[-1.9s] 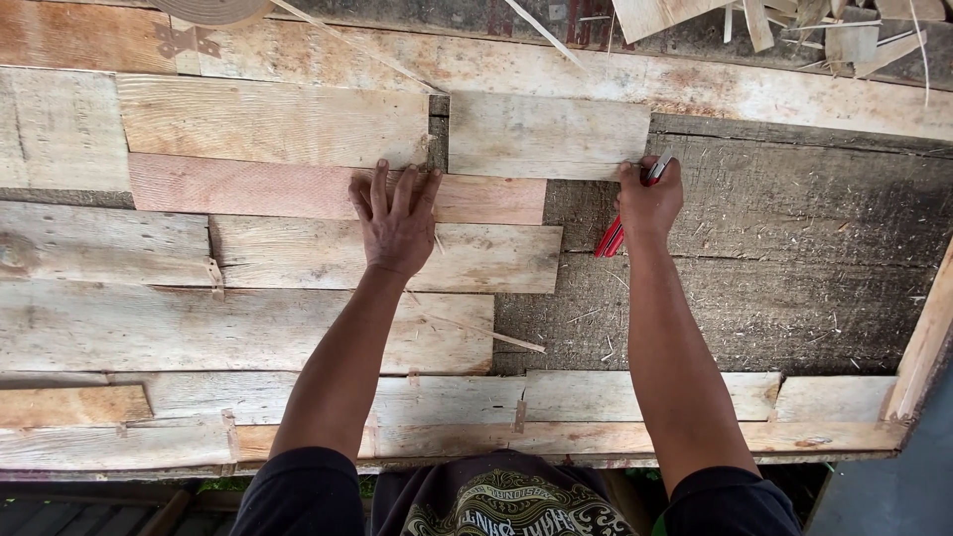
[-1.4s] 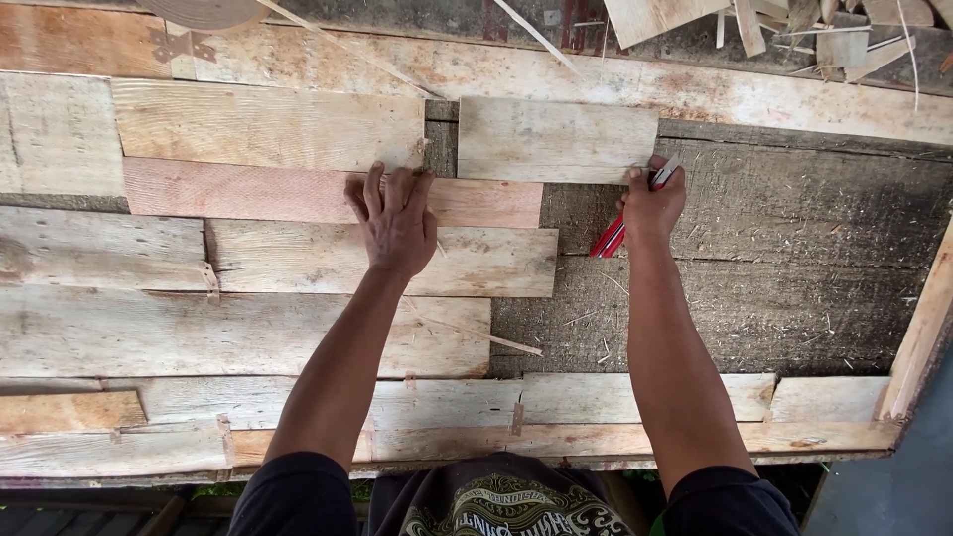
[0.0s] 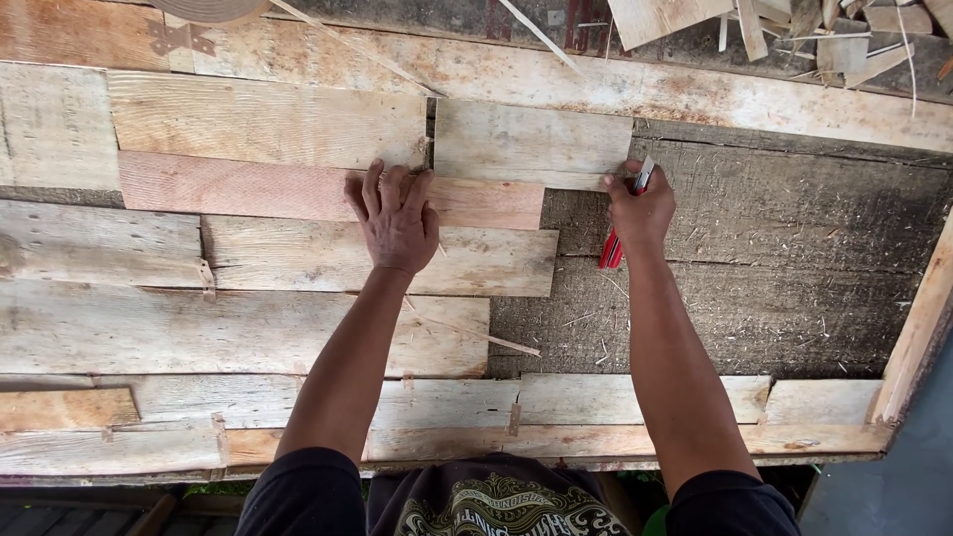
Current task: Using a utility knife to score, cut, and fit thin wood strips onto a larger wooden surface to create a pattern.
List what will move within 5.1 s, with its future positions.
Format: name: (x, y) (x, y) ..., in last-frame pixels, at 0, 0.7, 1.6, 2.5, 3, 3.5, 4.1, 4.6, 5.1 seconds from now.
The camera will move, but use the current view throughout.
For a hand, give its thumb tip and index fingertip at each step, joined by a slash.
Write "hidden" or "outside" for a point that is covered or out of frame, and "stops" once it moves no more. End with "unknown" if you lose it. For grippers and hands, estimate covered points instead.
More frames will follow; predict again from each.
red utility knife: (625, 217) (629, 175) (626, 175) (480, 167) (441, 164) (441, 161) (455, 167) stops
short pale wood veneer piece: (533, 144) (529, 142) (523, 140) (518, 130) stops
left hand: (426, 205)/(430, 175) (427, 204)/(431, 176) (429, 204)/(428, 180) (436, 191)/(430, 183) (433, 184)/(422, 168) stops
right hand: (611, 176)/(627, 166) (601, 172)/(625, 164) (592, 172)/(616, 164) (485, 172)/(492, 169) (461, 172)/(462, 165) (469, 171)/(463, 167) (468, 172)/(479, 167) (469, 168)/(480, 166) (468, 173)/(472, 161)

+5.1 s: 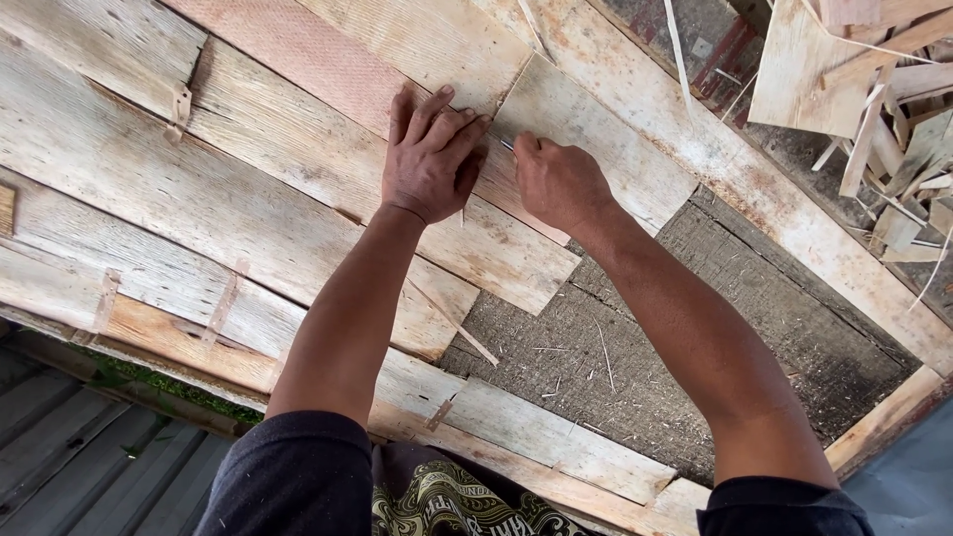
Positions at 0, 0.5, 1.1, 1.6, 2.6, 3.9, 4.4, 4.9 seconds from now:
red utility knife: (508, 146) (504, 144) (515, 150) (513, 154) (546, 175) (575, 202) (597, 214) (621, 227)
short pale wood veneer piece: (602, 144) (602, 144) (602, 144) (603, 145) (598, 142) (606, 154) (611, 154) (614, 165)
left hand: (484, 148)/(488, 122) (487, 146)/(490, 120) (485, 147)/(491, 122) (488, 158)/(505, 127) (480, 154)/(503, 127) (546, 175)/(558, 127) (549, 176)/(561, 130) (557, 177)/(561, 130)
right hand: (519, 160)/(528, 150) (532, 161)/(529, 156) (532, 166)/(537, 169) (527, 170)/(534, 167) (557, 190)/(566, 176) (592, 217)/(595, 213) (605, 230)/(614, 222) (633, 245)/(641, 237)

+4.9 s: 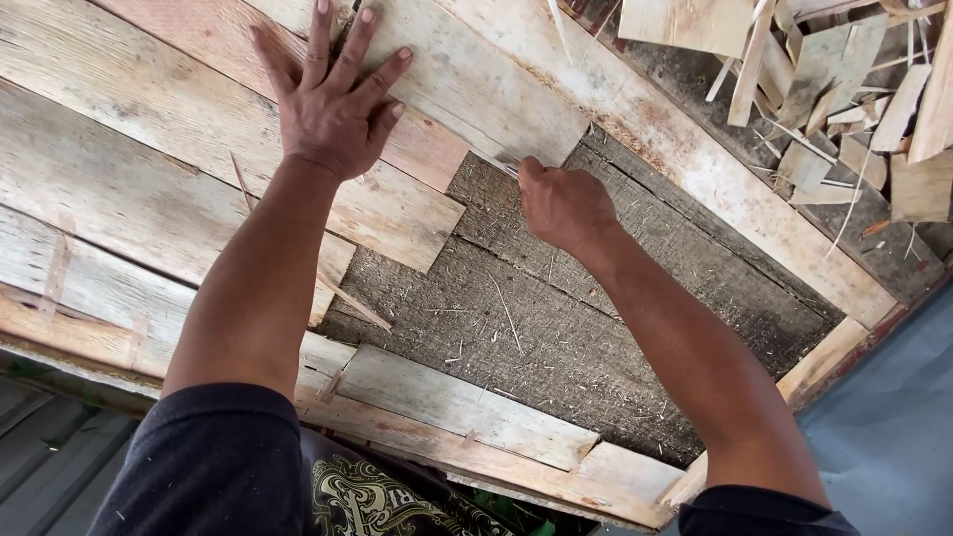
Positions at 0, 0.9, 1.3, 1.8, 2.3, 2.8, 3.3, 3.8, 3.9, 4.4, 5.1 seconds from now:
red utility knife: (512, 170) (575, 218) (528, 226) (571, 283) (590, 329) (559, 294) (549, 176) (557, 175) (555, 175) (551, 190) (522, 231)
long pale wood sliver: hidden (492, 160) (485, 163) (524, 207) (577, 256) (685, 249) stops
left hand: (409, 102)/(414, 48) (401, 109)/(395, 33) (391, 108)/(388, 38) (390, 109)/(383, 35) (391, 106)/(380, 33) (392, 108)/(398, 52) (390, 104)/(392, 44) (389, 106)/(391, 41) (389, 107)/(392, 42) (392, 105)/(392, 42) (380, 91)/(367, 30)
right hand: (526, 189)/(536, 181) (540, 220)/(559, 211) (515, 196)/(524, 203) (587, 255)/(594, 256) (628, 324)/(625, 328) (592, 260)/(594, 260) (528, 159)/(554, 155) (536, 162)/(560, 152) (536, 163)/(560, 152) (542, 167)/(560, 154) (509, 212)/(529, 206)

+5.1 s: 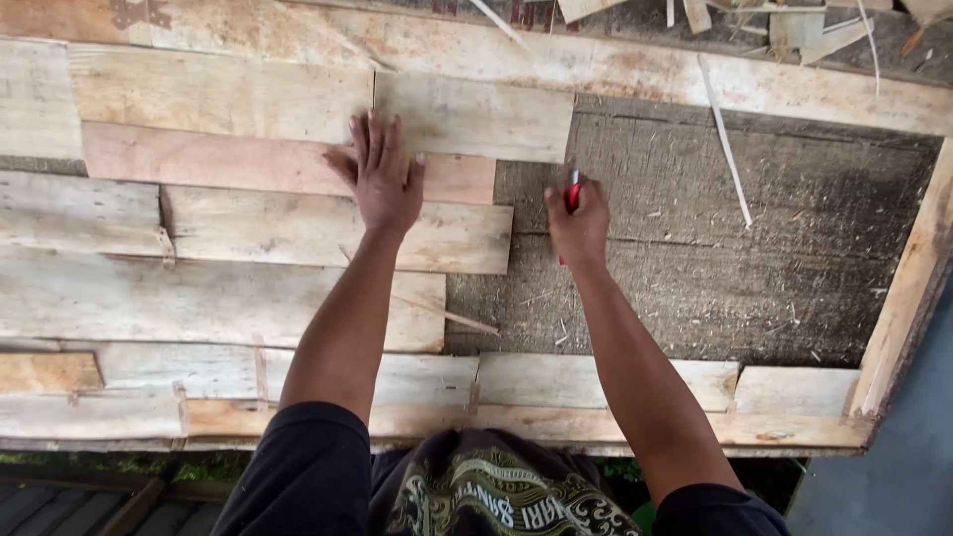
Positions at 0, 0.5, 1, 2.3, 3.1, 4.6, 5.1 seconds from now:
red utility knife: (572, 201) (491, 323) (488, 335) (461, 337) (392, 308) (330, 279) (333, 296)
thin tan tape strip: (451, 317) (455, 311) (459, 304) (479, 282) (383, 280) (242, 250) (314, 274)
left hand: (421, 151)/(397, 115) (380, 252)/(368, 221) (362, 347)/(364, 336) (334, 373)/(357, 346) (326, 384)/(350, 354) (289, 303)/(282, 290) (304, 320)/(307, 290)
right hand: (554, 190)/(568, 179) (473, 324)/(477, 309) (463, 341)/(474, 330) (442, 319)/(455, 324) (381, 303)/(391, 297) (318, 276)/(322, 270) (324, 308)/(341, 303)

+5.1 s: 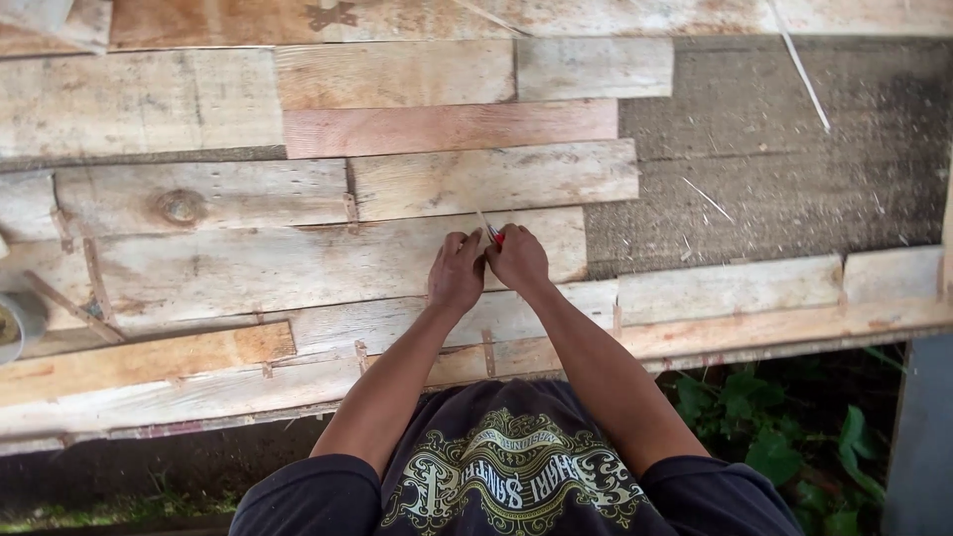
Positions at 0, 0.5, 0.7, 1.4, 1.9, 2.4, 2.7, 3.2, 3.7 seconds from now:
red utility knife: (497, 240) (642, 401) (631, 397) (596, 264) (600, 261) (599, 257) (602, 251) (603, 261) (617, 278)
thin tan tape strip: (482, 220) (735, 418) (698, 439) hidden hidden hidden hidden hidden hidden
left hand: (483, 258)/(480, 233) (547, 328)/(551, 311) (529, 314)/(531, 291) (525, 322)/(526, 284) (526, 324)/(528, 287) (526, 324)/(528, 288) (526, 324)/(528, 286) (528, 327)/(531, 289) (507, 317)/(503, 296)
right hand: (494, 249)/(501, 247) (670, 381)/(652, 391) (658, 373)/(647, 384) (579, 264)/(590, 265) (580, 255)/(587, 258) (579, 253)/(590, 256) (581, 251)/(592, 255) (582, 252)/(596, 255) (600, 254)/(608, 270)

